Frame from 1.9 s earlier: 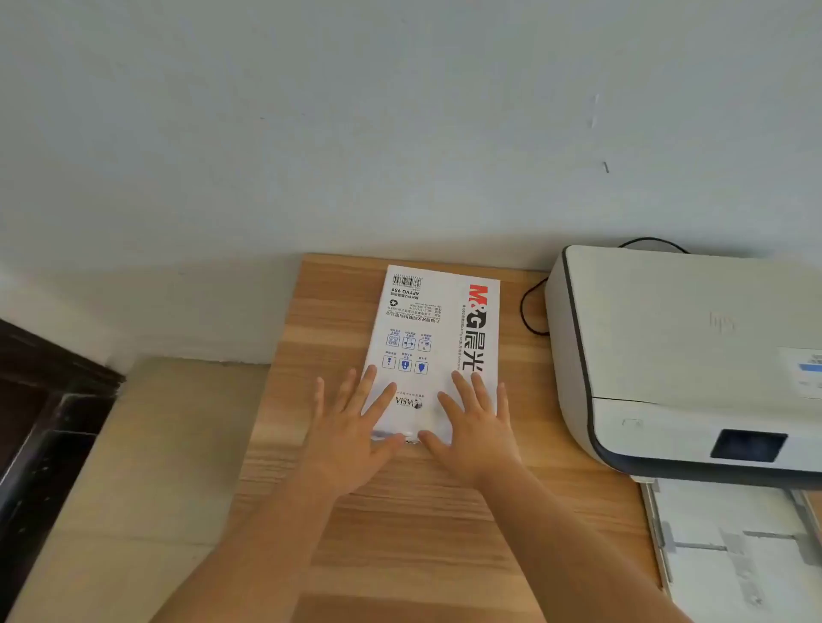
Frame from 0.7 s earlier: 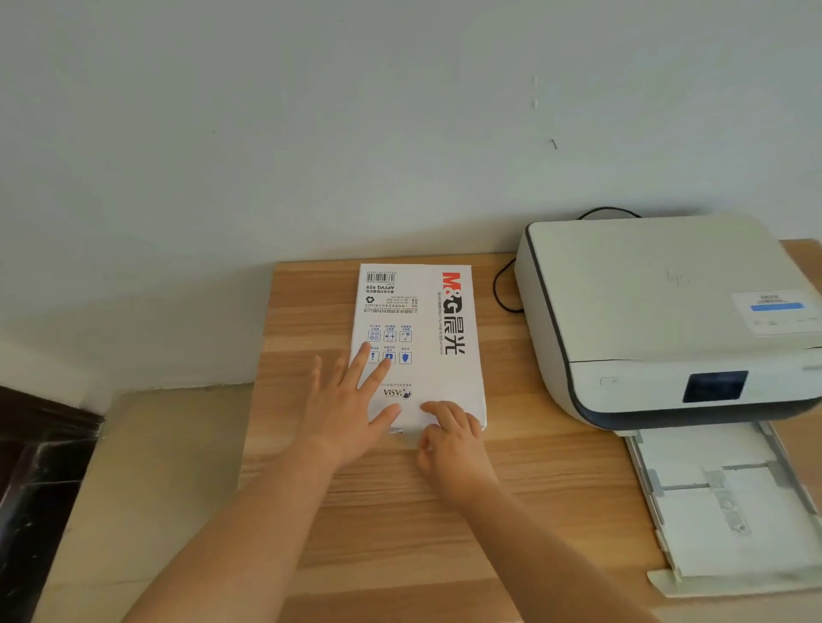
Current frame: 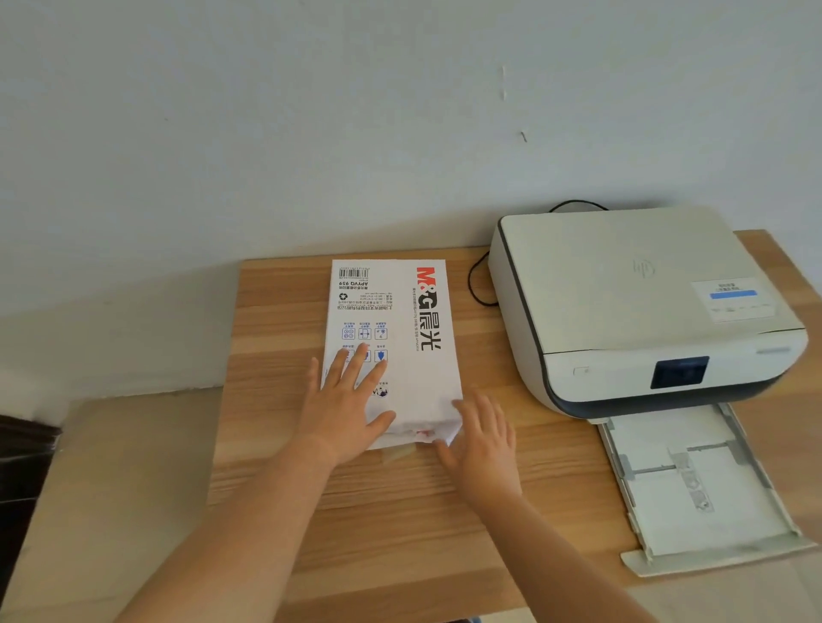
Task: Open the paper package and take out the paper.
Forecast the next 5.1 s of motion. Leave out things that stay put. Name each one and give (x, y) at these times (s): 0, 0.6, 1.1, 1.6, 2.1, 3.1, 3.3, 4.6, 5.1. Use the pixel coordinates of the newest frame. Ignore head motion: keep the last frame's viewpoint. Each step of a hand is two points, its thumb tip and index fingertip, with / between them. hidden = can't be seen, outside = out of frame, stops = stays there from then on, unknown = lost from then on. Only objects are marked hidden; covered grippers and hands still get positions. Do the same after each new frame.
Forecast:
left hand: (394, 407)/(383, 354) (395, 417)/(383, 366) (407, 435)/(398, 377) (396, 438)/(389, 376) (394, 442)/(386, 390) (404, 388)/(401, 369) (359, 395)/(354, 378) (333, 472)/(354, 450) (332, 476)/(354, 452)
right hand: (435, 441)/(453, 405) (468, 456)/(474, 409) (469, 454)/(475, 411) (457, 455)/(461, 395) (448, 438)/(454, 402) (430, 402)/(417, 384) (431, 397)/(416, 380) (425, 408)/(418, 385) (423, 417)/(417, 387)

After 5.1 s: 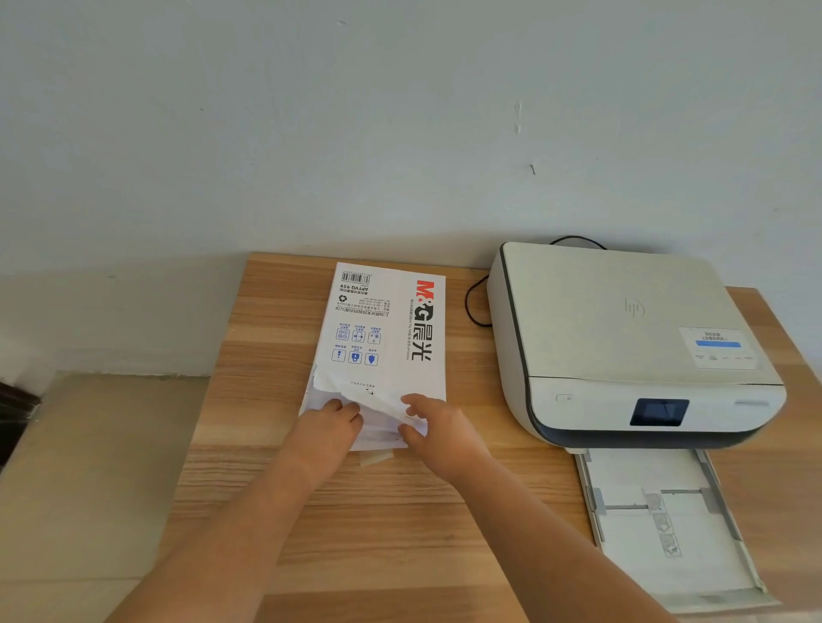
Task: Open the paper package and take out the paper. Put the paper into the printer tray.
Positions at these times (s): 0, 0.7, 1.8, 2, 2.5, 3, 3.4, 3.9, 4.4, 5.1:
white M&G paper package: (380, 348) (376, 357) (382, 389) stops
blank white paper: (379, 428) (356, 469) (364, 511) (362, 516) (362, 528) (372, 578) outside outside outside outside
left hand: (306, 471)/(331, 450) (298, 550)/(328, 520) (310, 500)/(298, 469) (312, 504)/(302, 473) (300, 517)/(312, 486) (290, 538)/(303, 521) (269, 614)/(271, 597) outside/(291, 601) (389, 614)/(387, 557) outside/(589, 590)
right hand: (403, 422)/(402, 393) (377, 465)/(393, 408) (425, 528)/(423, 522) (426, 543)/(426, 537) (429, 526)/(436, 492) (437, 580)/(431, 532) outside/(423, 603) outside/(501, 562) outside/(599, 564) outside/(802, 615)

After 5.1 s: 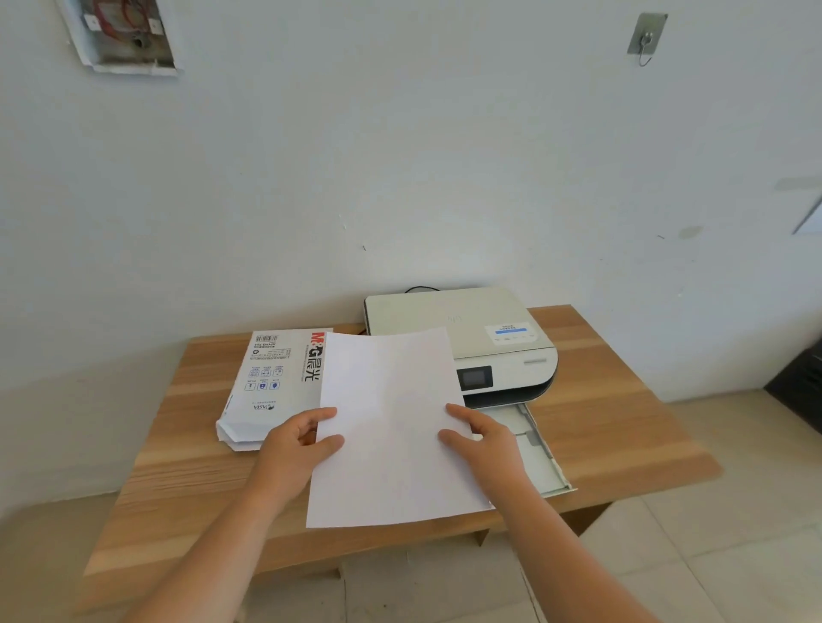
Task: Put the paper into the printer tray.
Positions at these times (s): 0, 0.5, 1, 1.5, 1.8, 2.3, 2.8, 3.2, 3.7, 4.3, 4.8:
blank white paper: (392, 426) (459, 426) (478, 409) (510, 418) (516, 449) (521, 478) (520, 493) (517, 486) (508, 466) (502, 454) (500, 451)
left hand: (342, 440)/(337, 412) (413, 439)/(408, 414) (433, 421)/(425, 401) (472, 435)/(461, 419) (481, 465)/(467, 451) (488, 502)/(477, 485) (483, 518)/(476, 502) (469, 513)/(471, 499) (459, 494)/(461, 483) (457, 473)/(454, 459) (457, 469)/(453, 454)
right hand: (444, 430)/(447, 403) (509, 431)/(507, 407) (523, 408)/(521, 389) (553, 414)/(546, 401) (559, 447)/(551, 433) (565, 484)/(558, 470) (566, 506)/(558, 491) (567, 497)/(557, 486) (555, 471)/(545, 462) (542, 443)/(532, 439) (545, 443)/(531, 434)

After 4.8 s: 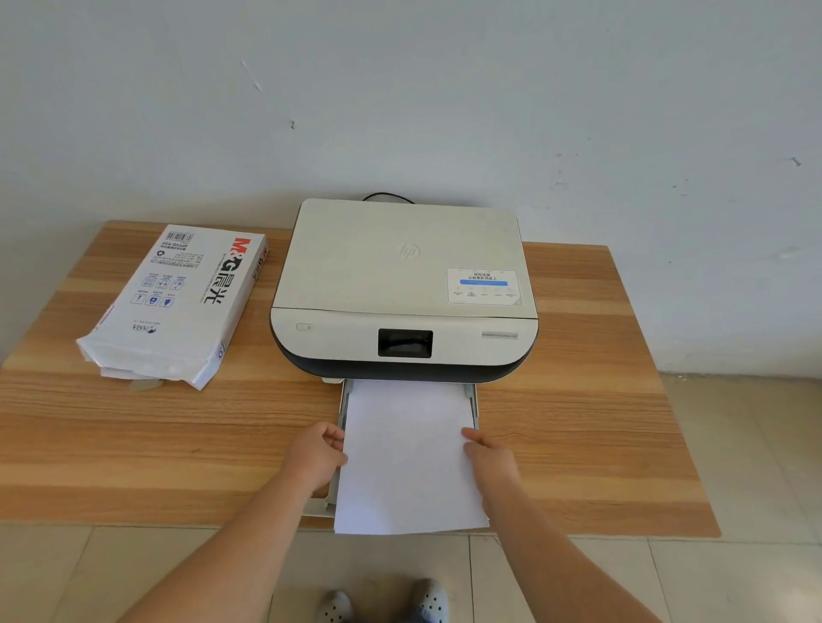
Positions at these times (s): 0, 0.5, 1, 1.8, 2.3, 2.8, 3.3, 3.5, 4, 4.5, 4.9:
left hand: (343, 459)/(345, 438) (343, 434)/(342, 422) (340, 429)/(343, 417) (380, 487)/(394, 445) (377, 495)/(400, 440) stops
right hand: (472, 450)/(461, 432) (462, 428)/(459, 412) (463, 418)/(464, 405) (431, 492)/(421, 435) (436, 498)/(423, 432) stops

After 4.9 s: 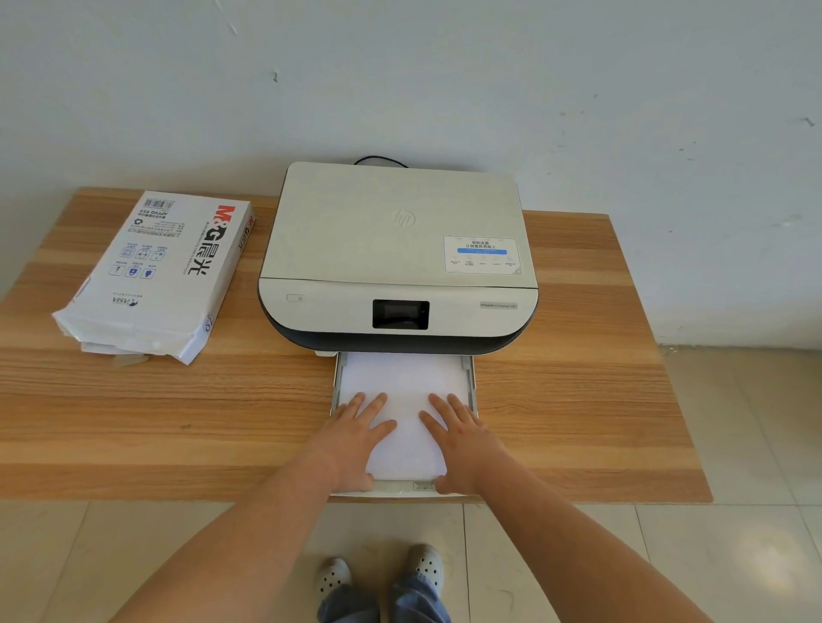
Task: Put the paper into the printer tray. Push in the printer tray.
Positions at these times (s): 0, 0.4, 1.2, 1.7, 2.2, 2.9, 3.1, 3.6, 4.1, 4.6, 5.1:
left hand: (372, 470)/(398, 414) (372, 470)/(400, 414) (371, 471)/(402, 414) (370, 469)/(402, 415) (364, 381)/(354, 352) (342, 388)/(332, 402) (339, 387)/(335, 397) (334, 388)/(336, 398) (338, 391)/(336, 390) (342, 389)/(341, 397) (346, 387)/(339, 396)
right hand: (434, 476)/(421, 404) (435, 476)/(421, 404) (434, 477)/(417, 404) (435, 476)/(417, 405) (473, 376)/(474, 375) (478, 397)/(477, 408) stops

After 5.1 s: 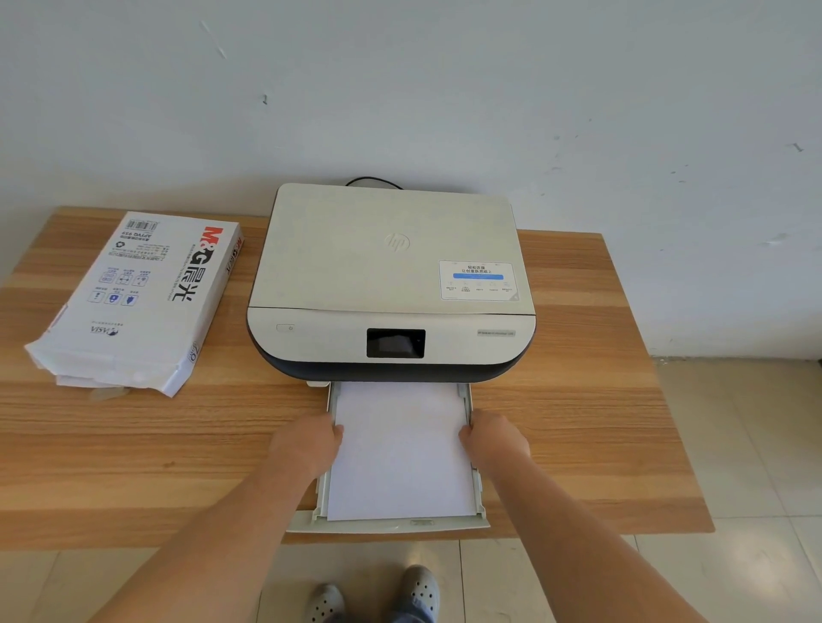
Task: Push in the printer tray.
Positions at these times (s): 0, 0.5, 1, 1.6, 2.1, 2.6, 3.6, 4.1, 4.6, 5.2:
blank white paper: (401, 443) (401, 443) (401, 443) (401, 443) (401, 443) (399, 440) (400, 429) (400, 421) (403, 415) (399, 398)
pale gray printer paper tray: (401, 456) (400, 456) (399, 455) (399, 456) (399, 459) (400, 456) (400, 444) (401, 436) (404, 428) (400, 409)
left hand: (339, 418)/(331, 428) (338, 419)/(333, 421) (334, 421)/(331, 420) (348, 428)/(335, 425) (380, 531)/(373, 481) (376, 529)/(377, 470) (378, 503)/(369, 419) (378, 482)/(367, 401) (378, 456)/(365, 379) (370, 419)/(359, 340)
right hand: (475, 428)/(470, 436) (473, 426)/(468, 430) (473, 425)/(468, 427) (470, 432)/(472, 435) (425, 530)/(430, 463) (432, 523)/(433, 453) (432, 503)/(432, 420) (433, 481)/(435, 402) (431, 460)/(438, 381) (435, 414)/(438, 340)

